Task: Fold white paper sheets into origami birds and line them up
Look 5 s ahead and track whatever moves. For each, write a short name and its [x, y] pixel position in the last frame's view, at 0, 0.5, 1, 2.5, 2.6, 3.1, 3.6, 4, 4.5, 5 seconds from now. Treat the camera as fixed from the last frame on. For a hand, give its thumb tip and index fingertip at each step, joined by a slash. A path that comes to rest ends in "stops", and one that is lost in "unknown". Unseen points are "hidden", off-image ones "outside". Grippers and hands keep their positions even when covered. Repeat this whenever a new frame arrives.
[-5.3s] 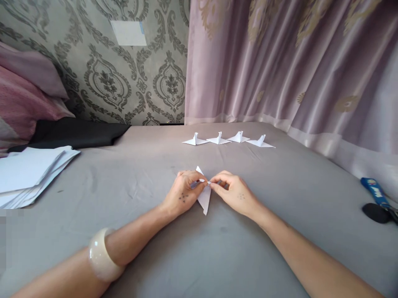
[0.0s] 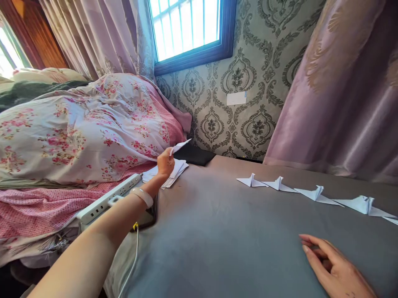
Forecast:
white paper sheet: [179, 147] [274, 247] [291, 256] [287, 239] [288, 244] [286, 241] [284, 238] [284, 237] [289, 240] [283, 242]
left hand: [179, 154]/[180, 153] [273, 213]/[263, 221] [276, 216]/[273, 226] [264, 239]/[274, 231] [254, 235]/[269, 237] [256, 241]/[257, 247] [258, 235]/[255, 238] [254, 232]/[257, 238] [259, 228]/[250, 245] [258, 233]/[252, 244]
right hand: [304, 247]/[302, 242] [324, 237]/[306, 243] unknown

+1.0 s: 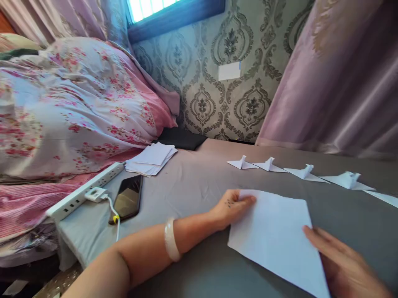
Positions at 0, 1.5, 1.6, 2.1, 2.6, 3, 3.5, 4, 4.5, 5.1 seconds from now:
white paper sheet: [277, 238] [271, 220] [272, 225] [269, 222] [268, 220] [268, 220] [272, 223] [267, 223] stops
left hand: [263, 199]/[260, 208] [250, 220]/[260, 212] [240, 216]/[256, 217] [243, 223]/[243, 228] [244, 218]/[241, 220] [241, 215]/[244, 220] [246, 210]/[236, 226] [245, 214]/[238, 224] [244, 211]/[237, 225] [241, 209]/[235, 219]

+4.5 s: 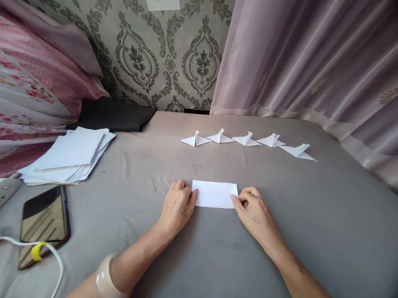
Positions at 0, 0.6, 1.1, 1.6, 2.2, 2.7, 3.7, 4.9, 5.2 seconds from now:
white paper sheet: [215, 195] [215, 194] [214, 194] [213, 195] [219, 196] [211, 178] [225, 206] [211, 198] [212, 190]
left hand: [196, 191]/[191, 203] [194, 189]/[190, 198] [198, 195]/[199, 194] [190, 195]/[196, 189] [222, 211]/[216, 197] [199, 177]/[200, 177] [213, 192]/[213, 184] [191, 203]/[202, 190] [193, 198]/[200, 195]
right hand: [233, 196]/[240, 208] [234, 196]/[239, 199] [228, 209]/[220, 202] [208, 223]/[208, 201] [246, 213]/[240, 215] [259, 180]/[243, 179] [229, 202]/[238, 186] [236, 204]/[226, 200] [233, 199]/[230, 203]

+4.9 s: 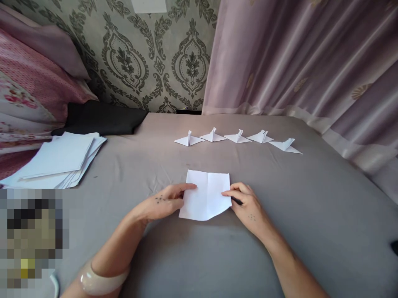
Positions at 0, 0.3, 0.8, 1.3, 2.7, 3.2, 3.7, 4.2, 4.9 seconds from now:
white paper sheet: [206, 195] [207, 187] [209, 183] [208, 184] [208, 185] [209, 187] [206, 182] [206, 181] [203, 178]
left hand: [187, 201]/[198, 188] [189, 196]/[195, 193] [191, 183]/[185, 193] [189, 182]/[185, 192] [179, 188]/[186, 191] [192, 192]/[196, 179] [187, 195]/[201, 198] [209, 207]/[210, 197] [213, 203]/[210, 200]
right hand: [230, 198]/[221, 195] [227, 194]/[224, 199] [228, 188]/[230, 198] [228, 188]/[231, 198] [243, 202]/[231, 203] [235, 199]/[233, 180] [237, 198]/[225, 184] [236, 199]/[219, 190] [229, 199]/[222, 201]

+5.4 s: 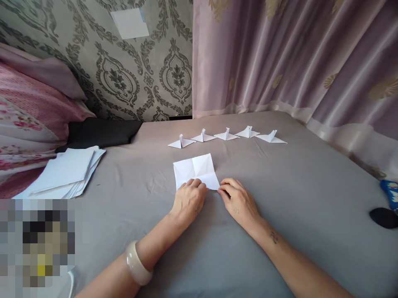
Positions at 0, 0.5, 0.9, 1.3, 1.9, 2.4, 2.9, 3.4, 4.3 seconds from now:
left hand: [206, 189]/[203, 194] [210, 189]/[207, 192] [210, 187]/[209, 191] [208, 186]/[209, 192] [208, 186]/[208, 193] [204, 188]/[206, 192] [200, 182]/[193, 191] [190, 181]/[188, 182] [186, 178]/[188, 181]
right hand: [221, 189]/[218, 192] [222, 190]/[217, 192] [222, 189]/[220, 192] [229, 188]/[221, 187] [233, 195]/[219, 193] [225, 193]/[215, 191] [222, 197]/[210, 190] [215, 197]/[209, 188] [206, 202]/[204, 186]

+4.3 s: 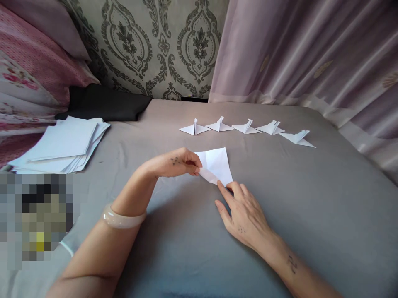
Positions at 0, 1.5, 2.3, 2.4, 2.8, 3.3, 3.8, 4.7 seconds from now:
white paper sheet: [215, 167] [217, 168] [219, 168] [217, 166] [215, 164] [216, 165] [219, 166] [223, 159]
left hand: [201, 172]/[202, 176] [210, 164]/[213, 161] [202, 173]/[212, 177] [203, 176]/[212, 179] [204, 177]/[209, 180] [208, 177]/[209, 180] [209, 178]/[211, 181] [222, 174]/[216, 177]
right hand: [219, 201]/[217, 182] [213, 203]/[214, 183] [219, 199]/[214, 183] [218, 198]/[214, 182] [220, 196]/[213, 183] [219, 198]/[211, 187] [225, 193]/[219, 189] [229, 177]/[233, 171]

